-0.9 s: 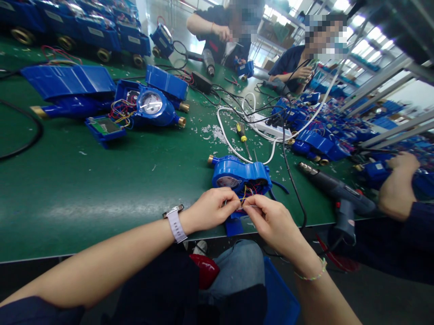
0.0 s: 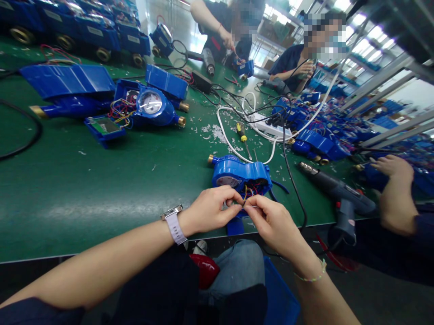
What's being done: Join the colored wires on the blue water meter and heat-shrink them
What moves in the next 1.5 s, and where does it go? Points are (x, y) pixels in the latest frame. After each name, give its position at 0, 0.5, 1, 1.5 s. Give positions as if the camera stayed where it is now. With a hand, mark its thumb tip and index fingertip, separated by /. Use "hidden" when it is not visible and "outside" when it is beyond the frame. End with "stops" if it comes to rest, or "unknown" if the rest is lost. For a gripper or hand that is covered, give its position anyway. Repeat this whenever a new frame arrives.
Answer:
right hand: (247, 206)/(246, 213) (251, 209)/(245, 213) (247, 210)/(242, 214) (258, 203)/(255, 199)

